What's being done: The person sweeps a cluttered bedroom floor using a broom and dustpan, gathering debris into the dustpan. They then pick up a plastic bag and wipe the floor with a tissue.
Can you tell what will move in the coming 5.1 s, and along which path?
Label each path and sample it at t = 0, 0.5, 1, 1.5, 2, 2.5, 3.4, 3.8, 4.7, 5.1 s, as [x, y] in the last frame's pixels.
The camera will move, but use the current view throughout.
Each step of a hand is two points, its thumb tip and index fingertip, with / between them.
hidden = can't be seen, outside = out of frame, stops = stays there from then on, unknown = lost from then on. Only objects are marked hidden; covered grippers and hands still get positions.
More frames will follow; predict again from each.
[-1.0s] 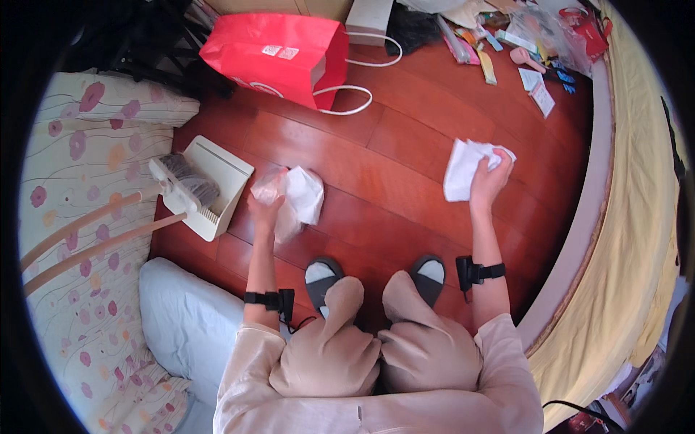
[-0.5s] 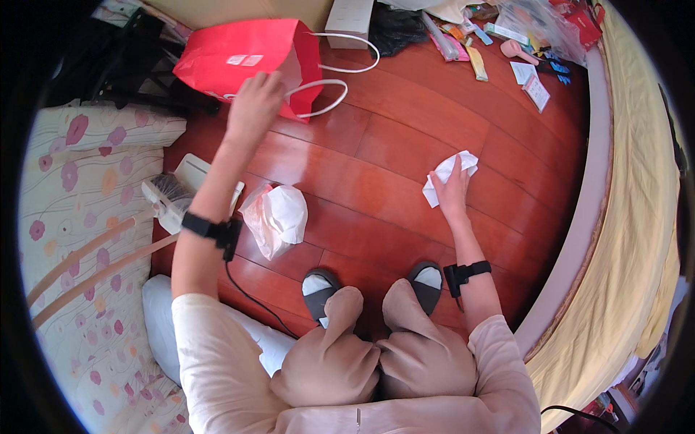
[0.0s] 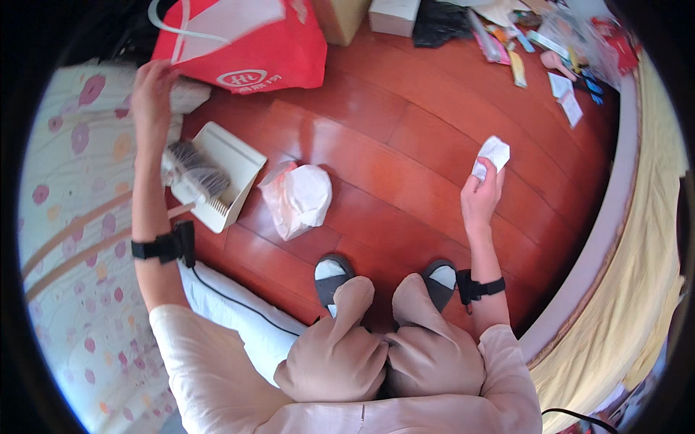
red paper gift bag: [244, 41] [259, 62] stops
pink plastic tissue pack: [289, 201] [276, 194] [263, 206] [276, 203] stops
white tissue wad: [491, 156] [333, 146] [297, 175] [507, 174] [441, 134] [439, 137] [431, 157] [523, 121] [450, 136] [472, 152]
left hand: [173, 72]/[171, 61] [305, 207]/[288, 169] [298, 207]/[286, 185] [328, 210]/[320, 179] [367, 228]/[372, 201] [367, 228]/[370, 206] [368, 228]/[375, 211] [371, 221]/[378, 203] [379, 213]/[387, 196] [379, 218]/[387, 201]
right hand: [476, 176]/[478, 158] [309, 192]/[314, 172] [330, 185]/[332, 180] [530, 182]/[538, 169] [433, 154]/[438, 142] [437, 157]/[433, 148] [436, 166]/[435, 159] [534, 130]/[542, 127] [451, 144]/[450, 136] [477, 165]/[486, 149]

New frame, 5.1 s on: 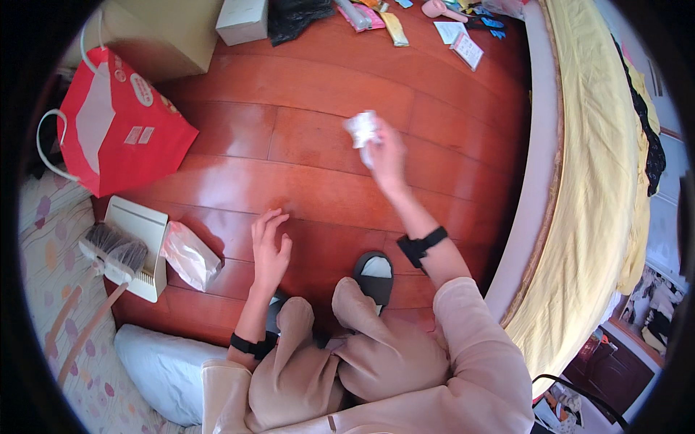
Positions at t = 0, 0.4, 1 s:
white tissue wad: [363, 132] [384, 167] [343, 108]
left hand: [283, 237]/[285, 219] [278, 245]/[278, 228] [262, 230]/[244, 221]
right hand: [372, 144]/[377, 125] [384, 174]/[392, 158] [351, 117]/[354, 101]

